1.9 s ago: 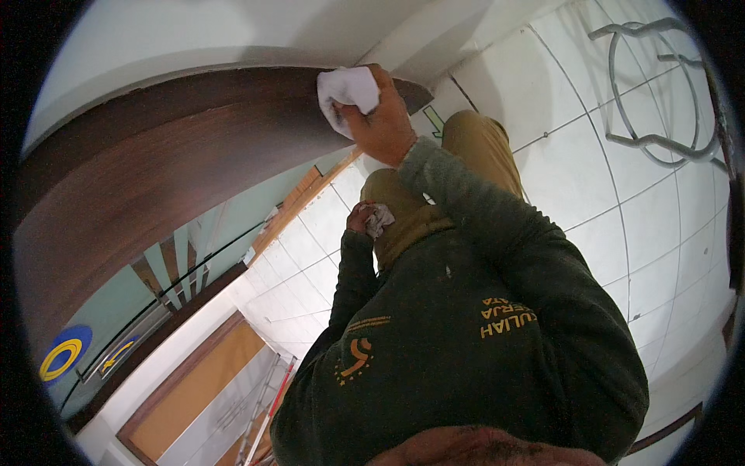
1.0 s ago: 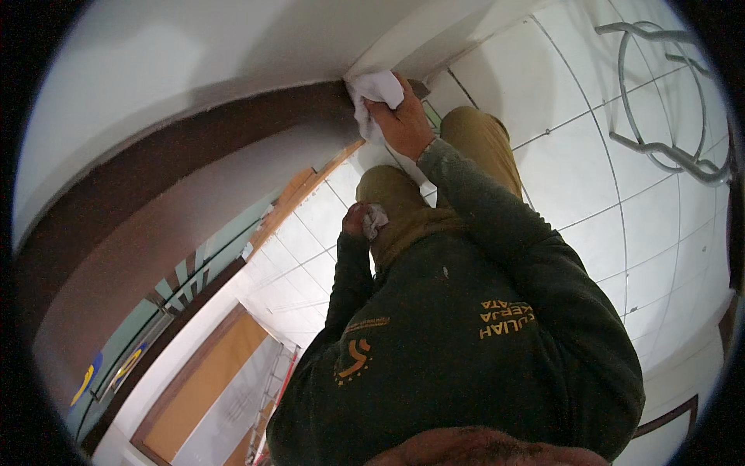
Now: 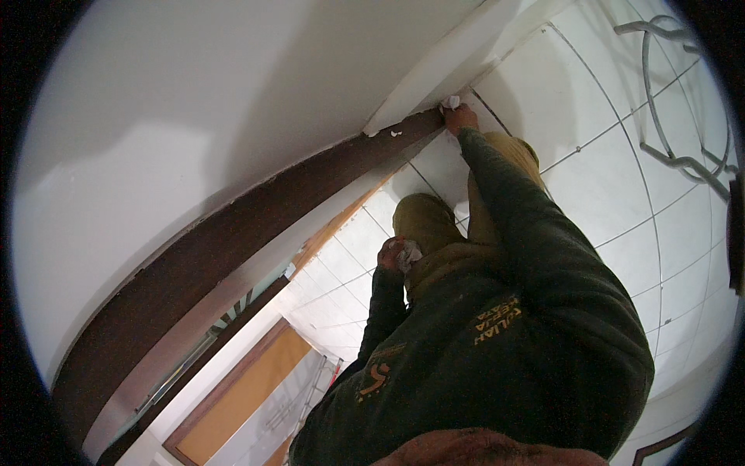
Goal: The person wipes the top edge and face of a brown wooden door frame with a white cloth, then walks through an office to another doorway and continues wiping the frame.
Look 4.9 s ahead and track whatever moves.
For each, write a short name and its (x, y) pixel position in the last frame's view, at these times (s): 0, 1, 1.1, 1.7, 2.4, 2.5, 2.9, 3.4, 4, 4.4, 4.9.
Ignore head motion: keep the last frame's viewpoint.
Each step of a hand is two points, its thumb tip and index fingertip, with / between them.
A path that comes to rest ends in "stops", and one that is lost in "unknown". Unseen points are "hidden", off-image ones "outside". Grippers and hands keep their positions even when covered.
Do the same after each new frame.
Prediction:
clean white cloth: (451, 104) (400, 135) (400, 136) (410, 139) (402, 146) (413, 138) (410, 141) (411, 140) (479, 175) (472, 231) (470, 217)
stained off-white rag: (407, 254) (419, 237) (418, 238) (416, 244) (417, 240) (420, 235) (422, 235) (420, 237) (417, 226) (445, 193) (453, 181)
left hand: (398, 244)/(402, 239) (408, 231)/(410, 225) (405, 233)/(407, 227) (411, 233)/(412, 227) (413, 229)/(413, 225) (414, 227)/(414, 222) (416, 226)/(416, 220) (415, 229)/(415, 225) (405, 214)/(413, 198) (433, 189)/(427, 173) (459, 198)/(423, 170)
right hand: (443, 112)/(449, 105) (400, 137)/(402, 120) (399, 138)/(400, 122) (412, 136)/(408, 125) (395, 133)/(393, 128) (402, 128)/(402, 123) (397, 135)/(398, 125) (397, 135)/(399, 124) (468, 146)/(478, 147) (456, 219)/(450, 169) (460, 188)/(461, 169)

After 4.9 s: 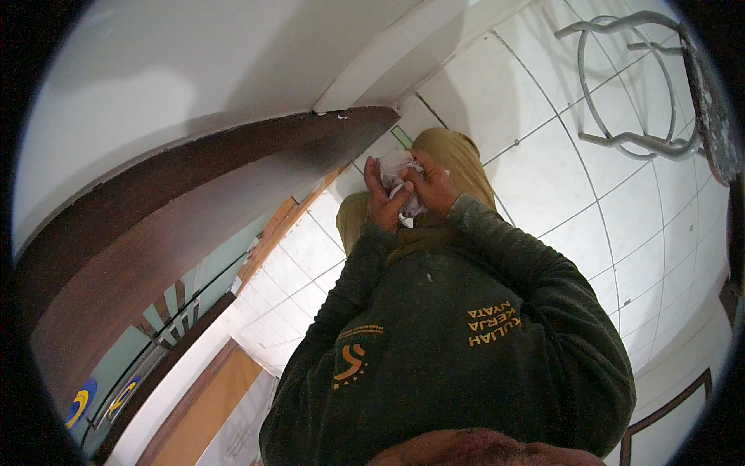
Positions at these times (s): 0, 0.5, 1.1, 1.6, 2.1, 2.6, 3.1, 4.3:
clean white cloth: (413, 203) (398, 221) (381, 231) (382, 232) (384, 229) (385, 231) (382, 232) hidden
stained off-white rag: (397, 168) (395, 121) (358, 126) (353, 134) (359, 134) (359, 132) (361, 135) (366, 126)
left hand: (403, 182)/(367, 158) (386, 222)/(381, 195) (367, 230)/(365, 214) stops
right hand: (404, 174)/(405, 158) (401, 121)/(404, 107) (356, 121)/(350, 109) (353, 119)/(347, 113) (351, 120)/(348, 115) (354, 118)/(350, 116) stops

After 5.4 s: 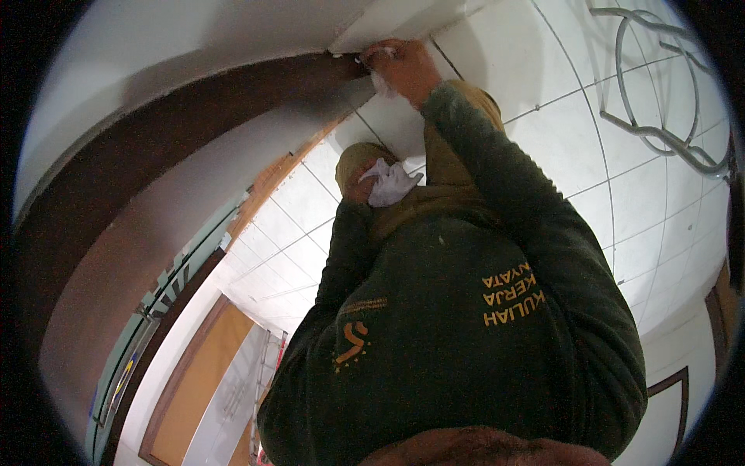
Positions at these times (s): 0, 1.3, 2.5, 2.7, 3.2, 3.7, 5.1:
right hand: (369, 60)/(366, 59) (367, 61)/(364, 57) (366, 65)/(363, 58) (365, 64)/(361, 56) (367, 66)/(363, 61) (363, 63)/(358, 60) (397, 64)/(392, 55)

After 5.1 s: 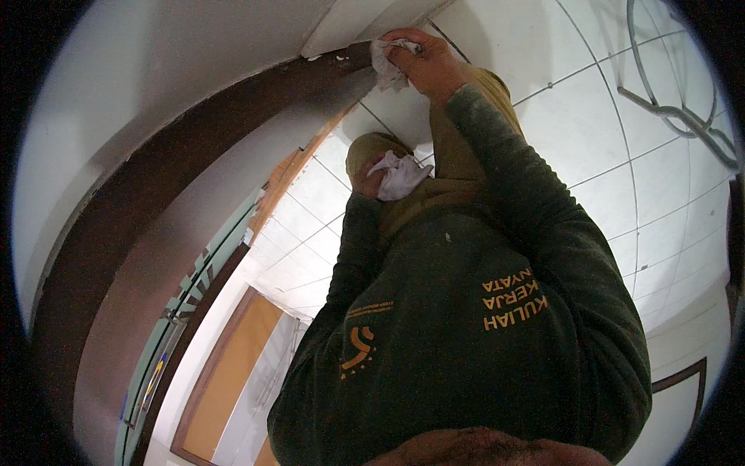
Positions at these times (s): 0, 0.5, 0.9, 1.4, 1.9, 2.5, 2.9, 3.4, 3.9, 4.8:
clean white cloth: (400, 176) (401, 174) (400, 172) (392, 162) (357, 202) (323, 261) (349, 266) (349, 267) (409, 309) (451, 366)
stained off-white rag: (390, 64) (397, 77) (455, 113) (461, 98) (465, 92) (431, 97) (423, 74) (448, 109) hidden hidden
left hand: (385, 171)/(384, 158) (384, 169)/(385, 155) (385, 167)/(385, 151) (368, 167)/(359, 151) (350, 209)/(332, 192) (320, 262)/(301, 255) (342, 268)/(328, 258) (344, 267)/(337, 260) (387, 295)/(390, 283) (448, 378)/(464, 360)
right hand: (390, 51)/(385, 41) (398, 59)/(381, 44) (451, 106)/(446, 101) (450, 91)/(452, 82) (451, 83)/(455, 79) (425, 94)/(416, 79) (404, 73)/(393, 62) (421, 113)/(422, 104) (494, 164)/(493, 159) (383, 285)/(381, 275)

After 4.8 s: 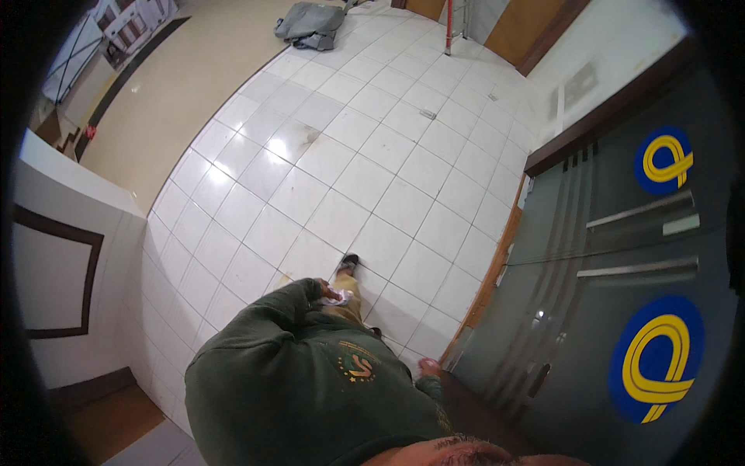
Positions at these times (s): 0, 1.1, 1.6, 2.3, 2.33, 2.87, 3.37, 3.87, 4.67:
clean white cloth: (336, 297) (316, 136) (343, 84) (360, 33) (359, 35) (329, 18) (322, 5) outside outside
stained off-white rag: hidden (357, 116) (350, 66) (332, 32) (332, 31) (323, 15) (315, 3) outside outside
left hand: (337, 301)/(323, 289) (325, 122)/(320, 127) (342, 64)/(352, 72) (363, 27)/(368, 28) (363, 28)/(368, 30) (322, 15)/(326, 16) (313, 3)/(317, 3) outside outside
right hand: (418, 361)/(419, 360) (354, 106)/(353, 107) (349, 59)/(346, 54) (362, 21)/(367, 13) (362, 20)/(367, 12) outside outside outside outside

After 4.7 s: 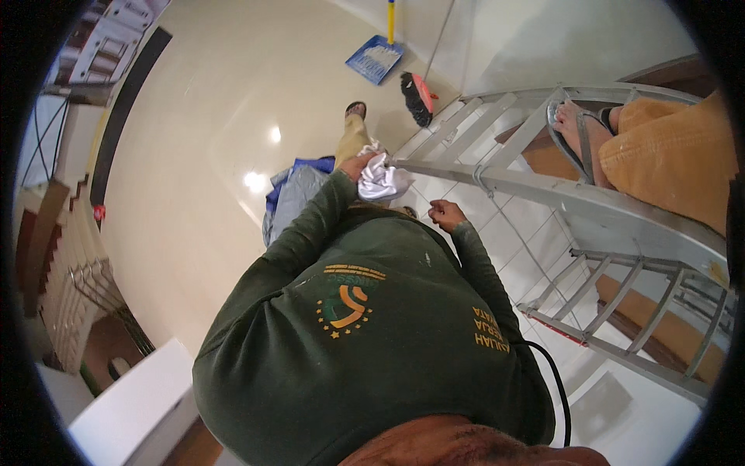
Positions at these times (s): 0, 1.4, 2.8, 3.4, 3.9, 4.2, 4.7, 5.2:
clean white cloth: (383, 182) (374, 134) (378, 121) (377, 134) (305, 142) (278, 183) (294, 176) (282, 177)
stained off-white rag: (375, 157) (382, 128) (386, 121) (380, 124) (295, 135) (259, 183) hidden hidden
wooden-handled paintbrush: hidden hidden (468, 146) (448, 145) (429, 123) (337, 40) (279, 28) (198, 92)
left hand: (377, 159)/(383, 159) (382, 127)/(380, 131) (383, 119)/(383, 123) (382, 122)/(381, 126) (298, 137)/(302, 135) (256, 182)/(259, 183) (285, 183)/(291, 186) (276, 180)/(284, 188)
right hand: (431, 212)/(431, 205) (439, 110)/(442, 107) (452, 149)/(461, 162) (424, 158)/(435, 161) (437, 147)/(439, 140) (348, 50)/(350, 47) (296, 22)/(294, 21) (210, 79)/(210, 80)

